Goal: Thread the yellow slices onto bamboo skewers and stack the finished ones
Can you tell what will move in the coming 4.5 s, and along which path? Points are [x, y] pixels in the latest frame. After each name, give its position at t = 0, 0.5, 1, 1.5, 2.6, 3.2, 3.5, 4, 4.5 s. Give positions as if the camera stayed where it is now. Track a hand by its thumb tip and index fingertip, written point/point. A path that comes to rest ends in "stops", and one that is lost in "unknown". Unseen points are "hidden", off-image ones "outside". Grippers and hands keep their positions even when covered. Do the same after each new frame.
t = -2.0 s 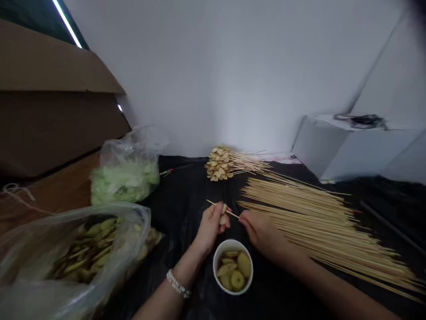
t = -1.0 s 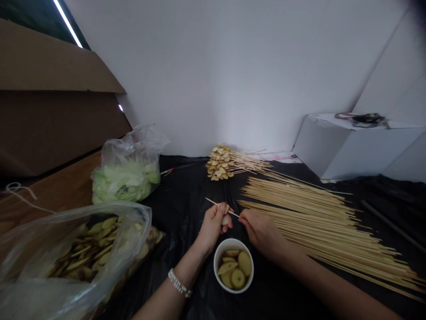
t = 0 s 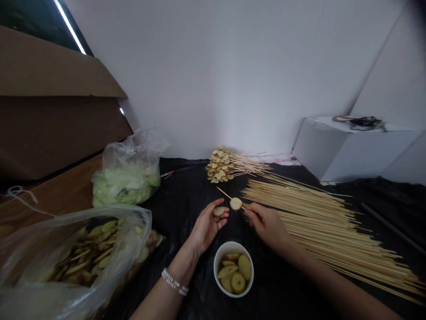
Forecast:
bamboo skewer: [243, 208] [241, 212] [239, 216] stops
round yellow slice: [236, 204] [233, 208] [231, 212] [231, 212] [232, 213] [233, 214] [234, 215] [236, 212] [233, 213]
small pale yellow slice: [218, 212] [214, 203] [205, 194] [207, 196] [208, 198] [211, 199] stops
left hand: [219, 202]/[224, 200] [216, 202]/[215, 202] [206, 200]/[203, 197] [206, 201]/[204, 198] [211, 200]/[212, 200] [215, 202]/[215, 202] [216, 203]/[217, 204] [217, 203]/[218, 205] [214, 201]/[213, 201]

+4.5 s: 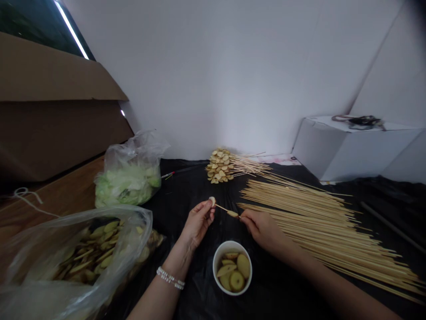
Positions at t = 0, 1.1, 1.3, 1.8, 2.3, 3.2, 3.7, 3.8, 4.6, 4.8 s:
small pale yellow slice: [212, 201] [213, 202] [213, 202] [212, 202] [211, 203] [214, 202] [214, 204] [215, 205] [219, 207] [221, 208]
left hand: [213, 202]/[213, 202] [215, 203]/[214, 203] [215, 203]/[214, 203] [214, 202]/[213, 203] [210, 202]/[213, 203] [215, 202]/[214, 200] [217, 206]/[218, 203] [218, 207]/[219, 204] [223, 210]/[220, 211] [225, 211]/[222, 212]

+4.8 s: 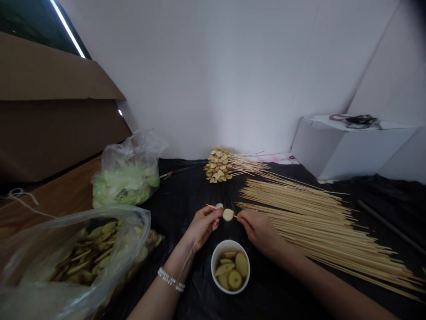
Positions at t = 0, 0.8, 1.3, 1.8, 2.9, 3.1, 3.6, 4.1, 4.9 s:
bamboo skewer: [236, 217] [245, 208] [244, 208] [244, 207] [237, 214] [238, 215] [237, 217] [237, 215] [237, 219]
round yellow slice: [228, 214] [237, 203] [235, 205] [236, 203] [230, 211] [230, 212] [230, 214] stops
small pale yellow slice: [219, 207] [228, 197] [227, 198] [227, 197] [221, 207] stops
small yellow slice: hidden hidden hidden [213, 206] [205, 199] stops
left hand: [224, 210]/[221, 211] [234, 258]/[237, 247] [234, 245]/[237, 254] [214, 199]/[216, 205] [206, 200]/[205, 198] [206, 201]/[206, 198] [211, 204]/[209, 201] [207, 201]/[206, 200] [210, 202]/[210, 202]
right hand: [240, 218]/[237, 224] [248, 208]/[246, 212] [247, 209]/[245, 214] [248, 208]/[246, 213] [242, 216]/[237, 217] [243, 216]/[237, 218] [243, 218]/[238, 222] [242, 217]/[239, 222] [242, 220]/[240, 228]

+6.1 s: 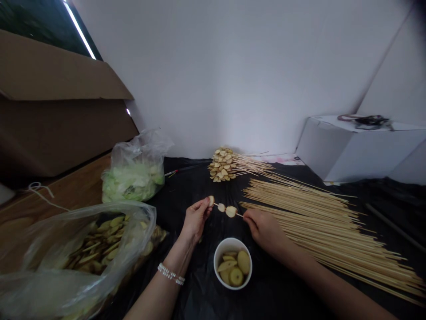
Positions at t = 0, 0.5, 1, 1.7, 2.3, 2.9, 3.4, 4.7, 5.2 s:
bamboo skewer: [240, 216] [239, 218] [239, 218] [240, 219] [240, 218] [240, 218] [240, 219] [269, 173] [244, 155]
left hand: [211, 199]/[211, 200] [213, 200]/[213, 200] [214, 200]/[214, 201] [215, 201]/[216, 202] [217, 202]/[217, 202] [218, 202]/[218, 202] [218, 202]/[219, 202] [222, 206]/[222, 204] [223, 206]/[223, 205]
right hand: [246, 218]/[244, 224] [245, 220]/[243, 228] [244, 220]/[244, 229] [244, 220]/[244, 229] [244, 220]/[245, 229] [244, 220]/[245, 228] [243, 221]/[245, 229] [285, 180]/[282, 182] [246, 155]/[243, 155]

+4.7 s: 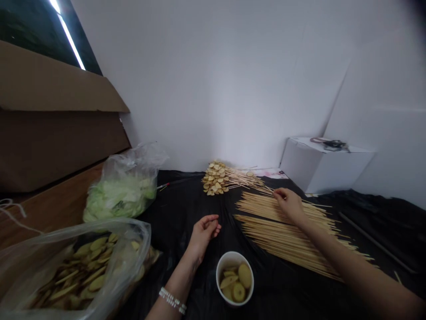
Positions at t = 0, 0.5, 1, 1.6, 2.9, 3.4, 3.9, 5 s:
bamboo skewer: [261, 187] [237, 170] hidden hidden hidden hidden hidden hidden
left hand: [221, 220]/[219, 218] [221, 220]/[220, 219] [221, 220]/[220, 219] [224, 221]/[222, 220] [225, 221]/[223, 218] [225, 221]/[223, 219] [225, 221]/[224, 219] [247, 281]/[249, 273]
right hand: [275, 193]/[273, 195] [240, 170]/[236, 170] [236, 170]/[233, 171] [252, 200]/[248, 201] [258, 207]/[256, 211] [258, 207]/[255, 207] [259, 209]/[255, 210] [254, 217]/[249, 216]

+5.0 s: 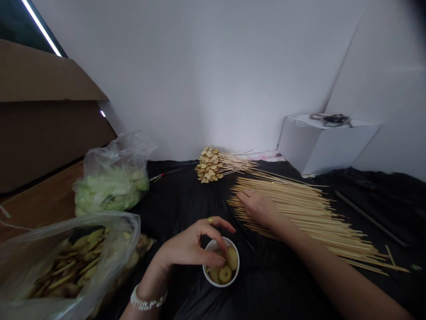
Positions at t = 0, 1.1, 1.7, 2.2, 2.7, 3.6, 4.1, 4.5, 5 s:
yellow slice piece: hidden hidden hidden hidden [212, 211] [208, 203] [213, 206] stops
left hand: [228, 268]/[232, 259] [229, 247]/[223, 249] [225, 257]/[227, 246] [227, 258]/[227, 254] [213, 209]/[213, 203] [208, 207]/[208, 204] [214, 210]/[213, 206] stops
right hand: [245, 203]/[240, 202] [245, 202]/[241, 201] [245, 200]/[242, 201] [246, 201]/[242, 201] [243, 198]/[240, 201] [233, 210]/[223, 203] [229, 215]/[219, 209] stops

